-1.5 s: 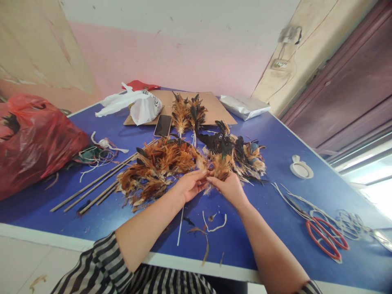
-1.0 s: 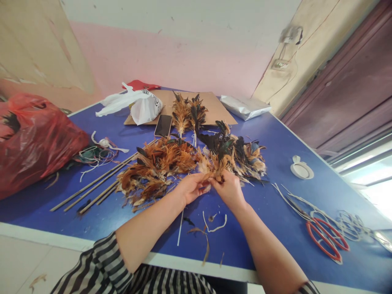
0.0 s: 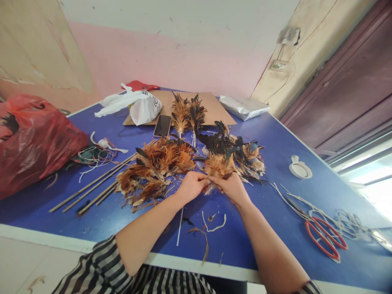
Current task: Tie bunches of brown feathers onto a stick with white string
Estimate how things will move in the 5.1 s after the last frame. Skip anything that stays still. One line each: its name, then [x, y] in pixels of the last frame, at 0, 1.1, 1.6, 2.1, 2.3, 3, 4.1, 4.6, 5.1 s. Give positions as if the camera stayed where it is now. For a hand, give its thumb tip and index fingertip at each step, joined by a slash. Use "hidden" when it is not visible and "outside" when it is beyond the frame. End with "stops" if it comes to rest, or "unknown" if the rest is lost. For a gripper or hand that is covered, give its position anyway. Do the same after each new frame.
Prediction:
small bunch of brown feathers: [218, 167] [215, 165] [216, 169] [205, 157] [197, 155] [217, 167] [213, 163] stops
left hand: [211, 182]/[212, 187] [213, 178]/[212, 180] [217, 185]/[214, 188] [205, 172]/[204, 174] [201, 167]/[202, 167] [217, 185]/[216, 186] [213, 178]/[212, 180] [215, 182]/[213, 185] [207, 174]/[209, 174]
right hand: [211, 176]/[214, 179] [220, 170]/[220, 171] [221, 171]/[220, 172] unknown

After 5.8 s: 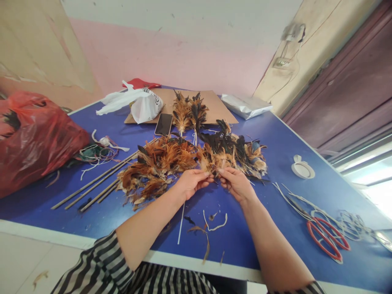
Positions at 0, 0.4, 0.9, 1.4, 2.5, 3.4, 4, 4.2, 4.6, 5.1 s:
small bunch of brown feathers: [213, 162] [212, 160] [211, 158] [211, 159] [213, 161] [211, 162] [213, 162] [217, 165] [219, 167] [217, 162]
left hand: [211, 174]/[212, 175] [212, 176]/[214, 176] [208, 173]/[209, 172] [210, 172]/[208, 173] [213, 178]/[214, 179] [212, 176]/[214, 177] [216, 178]/[217, 181] [218, 185]/[218, 190] [219, 183]/[221, 186] [215, 180]/[218, 182]
right hand: [219, 171]/[220, 175] [215, 172]/[215, 176] [220, 168]/[218, 172] [210, 175]/[211, 180] [215, 174]/[216, 176] [211, 181]/[213, 174] [214, 180]/[213, 177] [217, 181]/[216, 182] [218, 177]/[218, 178] [214, 175]/[217, 180]

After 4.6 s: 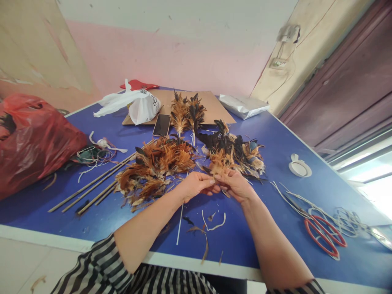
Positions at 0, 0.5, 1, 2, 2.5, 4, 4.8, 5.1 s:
small bunch of brown feathers: [217, 167] [215, 162] [213, 162] [205, 157] [206, 158] [216, 164] [200, 149] [194, 146]
left hand: [217, 183]/[219, 186] [213, 180]/[216, 182] [214, 178]/[218, 182] [209, 171]/[212, 170] [207, 171]/[210, 170] [215, 178]/[216, 185] [200, 163]/[202, 166] [198, 161]/[199, 162]
right hand: [216, 177]/[216, 178] [213, 175]/[215, 180] [215, 173]/[214, 176] [211, 172]/[211, 178] [208, 175]/[208, 179] [214, 174]/[213, 176] [243, 163]/[242, 167] [234, 172]/[230, 170]

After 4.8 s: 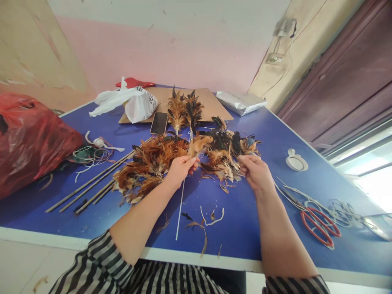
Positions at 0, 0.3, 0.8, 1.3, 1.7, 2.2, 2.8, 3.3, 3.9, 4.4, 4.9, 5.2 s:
small bunch of brown feathers: [198, 146] [192, 143] [199, 148] [210, 159] [212, 160] [186, 144] [206, 154] [219, 172] [214, 175] [212, 173] [216, 175] [221, 183]
short piece of white string: [213, 222] [213, 222] [213, 222] [213, 222] [213, 222] [213, 222] [213, 222] [213, 222] [209, 213] [209, 212] [212, 209] [222, 216]
thin white thread: hidden hidden hidden hidden hidden hidden hidden hidden hidden hidden [227, 197] [244, 191]
left hand: [197, 160]/[199, 163] [196, 157]/[197, 159] [201, 163]/[203, 165] [210, 172]/[213, 175] [213, 176]/[214, 178] [193, 157]/[195, 158] [209, 169]/[211, 172] [222, 190]/[225, 192] [217, 193]/[219, 195] [214, 190]/[217, 192] [217, 194]/[220, 197] [221, 200]/[222, 205]
right hand: [240, 159]/[240, 163] [232, 168]/[228, 166] [225, 168]/[224, 167] [218, 166]/[222, 169] [216, 167]/[220, 169] [235, 160]/[236, 163] [229, 203]/[228, 206] [224, 213]/[226, 216] [223, 197]/[224, 199] [226, 196]/[225, 199] [239, 191]/[238, 193] [275, 180]/[276, 180]

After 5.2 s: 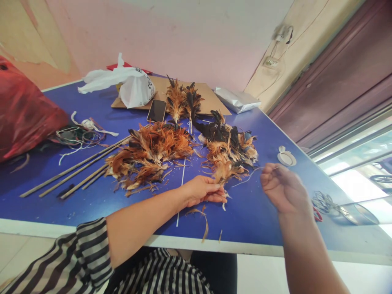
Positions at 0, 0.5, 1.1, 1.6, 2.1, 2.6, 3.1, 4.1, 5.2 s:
small bunch of brown feathers: [223, 171] [210, 150] [211, 154] [214, 155] [209, 150] [209, 147] [215, 155] [219, 157] [230, 161]
short piece of white string: [224, 203] [217, 207] stops
thin white thread: [246, 178] [231, 167] [225, 166] [224, 163] [214, 169] [212, 173] [212, 172] [215, 170] hidden
left hand: [223, 187]/[224, 192] [211, 166]/[215, 167] [212, 171]/[214, 173] [211, 171]/[214, 173] [208, 166]/[211, 168] [207, 164]/[210, 168] [211, 171]/[212, 176] [214, 171]/[213, 175] [217, 170]/[214, 175]
right hand: [277, 167]/[278, 167] [248, 157]/[247, 159] [241, 157]/[240, 160] [239, 160]/[239, 162] [219, 172]/[216, 175] [220, 175]/[217, 177] [215, 174]/[214, 175] [222, 170]/[220, 174] [219, 169]/[216, 169]

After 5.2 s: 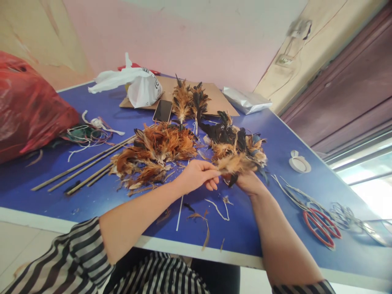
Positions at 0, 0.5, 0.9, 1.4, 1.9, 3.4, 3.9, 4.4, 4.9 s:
small bunch of brown feathers: [236, 165] [224, 159] [242, 174] [223, 150] [224, 150] [222, 150] [224, 155] [215, 149] [216, 151]
left hand: [221, 174]/[218, 179] [210, 174]/[212, 181] [222, 177]/[219, 181] [211, 161]/[209, 165] [214, 165]/[211, 168] [214, 165]/[210, 169] [215, 168]/[212, 172] [208, 163]/[207, 165] [210, 164]/[208, 167]
right hand: [223, 172]/[220, 172] [217, 177]/[211, 179] unknown

